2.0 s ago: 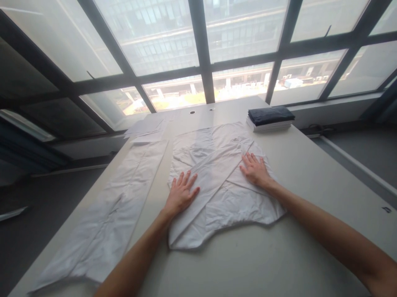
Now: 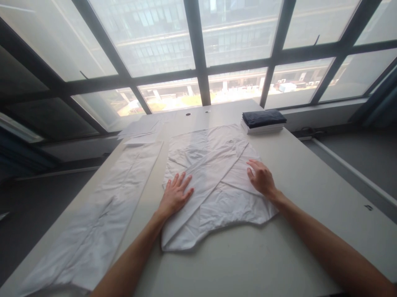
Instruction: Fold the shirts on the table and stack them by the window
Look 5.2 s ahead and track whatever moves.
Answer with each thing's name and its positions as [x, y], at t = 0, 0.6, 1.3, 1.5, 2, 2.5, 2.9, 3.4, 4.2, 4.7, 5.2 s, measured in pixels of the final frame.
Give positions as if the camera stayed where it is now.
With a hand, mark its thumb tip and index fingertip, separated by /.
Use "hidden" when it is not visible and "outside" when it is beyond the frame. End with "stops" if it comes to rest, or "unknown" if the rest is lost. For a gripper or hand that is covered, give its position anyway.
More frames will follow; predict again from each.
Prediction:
right hand: [249, 168]/[245, 162] [235, 184]/[236, 173] [235, 182]/[231, 173] [234, 184]/[231, 176] [201, 167]/[190, 173] [250, 138]/[239, 139] [240, 140]/[237, 138] [236, 172]/[233, 164] [235, 176]/[232, 167] stops

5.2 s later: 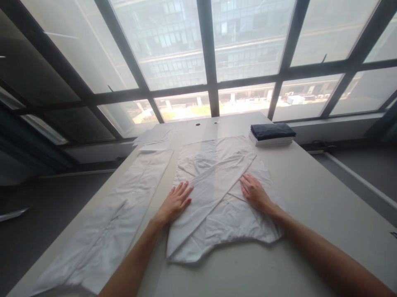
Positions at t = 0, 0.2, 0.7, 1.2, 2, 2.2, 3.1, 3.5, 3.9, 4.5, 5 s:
white long-sleeved shirt: [219, 189] [219, 189] [225, 191] [236, 190] [243, 191] [244, 191] [238, 199] [241, 199] [241, 200] [240, 190] [238, 182]
left hand: [190, 199]/[193, 187] [190, 198]/[193, 187] [200, 208]/[202, 198] [189, 172]/[191, 169] [181, 179]/[181, 180] [180, 196]/[181, 194] [178, 235]/[181, 230] [169, 252]/[176, 240] [163, 255]/[165, 256] [162, 206]/[163, 206] [180, 181]/[180, 183]
right hand: [243, 188]/[238, 180] [243, 187]/[238, 180] [254, 184]/[247, 176] [278, 197]/[271, 190] [295, 213]/[292, 210] [298, 196]/[297, 197] [292, 195]/[285, 189] [311, 241]/[302, 232] [329, 252]/[323, 243] [324, 205]/[321, 205] [293, 179]/[292, 180]

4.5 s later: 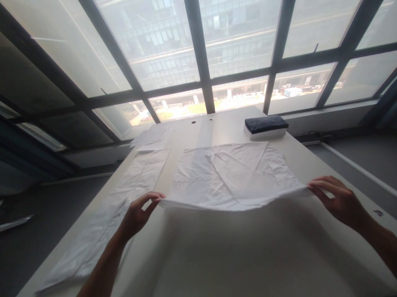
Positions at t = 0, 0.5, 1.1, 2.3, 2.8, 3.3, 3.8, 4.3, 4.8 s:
white long-sleeved shirt: [233, 181] [233, 174] [232, 174] [225, 168] stops
left hand: [159, 201]/[161, 201] [176, 177]/[177, 179] [179, 179]/[179, 175] [230, 191]/[232, 178] [230, 191]/[231, 178] [229, 191]/[230, 178] [229, 191]/[230, 178] [230, 192]/[230, 178] [199, 194]/[197, 182]
right hand: [310, 190]/[308, 190] [284, 168]/[284, 169] [282, 170]/[284, 170] [236, 186]/[233, 175] [238, 185]/[235, 174] [246, 186]/[242, 173] [278, 165]/[276, 154] [239, 190]/[233, 178] [239, 190]/[233, 179]

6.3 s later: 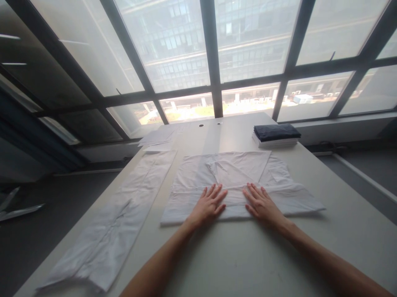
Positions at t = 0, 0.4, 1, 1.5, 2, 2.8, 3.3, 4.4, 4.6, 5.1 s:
white long-sleeved shirt: [236, 186] [236, 186] [236, 186] [236, 186] [238, 196] [241, 206] [241, 206] [241, 207] [241, 206] [240, 215]
right hand: [248, 204]/[242, 190] [261, 186]/[247, 185] [297, 175]/[292, 172] [252, 199]/[246, 188] [257, 213]/[249, 198] [291, 214]/[285, 196] [280, 168]/[276, 163] [268, 159]/[268, 160] [272, 159]/[271, 159] [285, 178]/[284, 179]

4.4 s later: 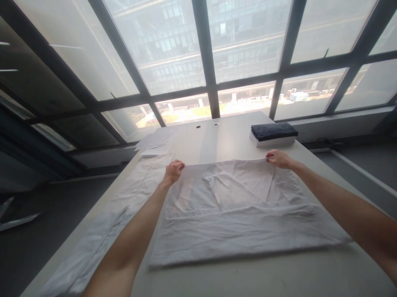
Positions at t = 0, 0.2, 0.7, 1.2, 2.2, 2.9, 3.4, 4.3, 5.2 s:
white long-sleeved shirt: [241, 210] [240, 209] [240, 219] [243, 217] [239, 216] stops
left hand: [184, 167]/[185, 167] [180, 167]/[182, 166] [173, 196]/[176, 195] [178, 215]/[181, 215] [223, 193]/[223, 181] [224, 193]/[223, 182] [189, 195]/[187, 185] [246, 196]/[245, 182] [250, 204]/[254, 198]
right hand: [267, 159]/[267, 160] [271, 159]/[270, 159] [284, 178]/[284, 179] [288, 190]/[284, 192] [238, 186]/[236, 176] [267, 175]/[267, 168] [268, 176]/[267, 167] [243, 193]/[240, 182] [324, 167]/[316, 161]

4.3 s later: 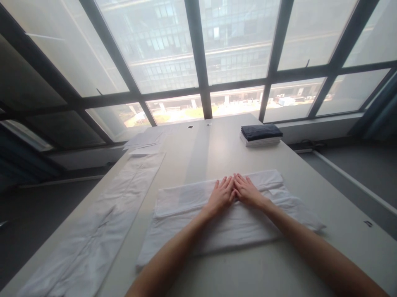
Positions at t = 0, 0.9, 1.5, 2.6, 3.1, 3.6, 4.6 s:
left hand: [235, 191]/[235, 179] [238, 199]/[242, 193] [246, 204]/[247, 192] [242, 199]/[246, 189] [237, 197]/[244, 188] [237, 199]/[245, 190] [240, 197]/[246, 189]
right hand: [233, 190]/[230, 179] [303, 163]/[296, 158] [256, 194]/[254, 182] [256, 192]/[255, 181] [238, 184]/[235, 178] [238, 184]/[235, 176] [271, 176]/[271, 169]

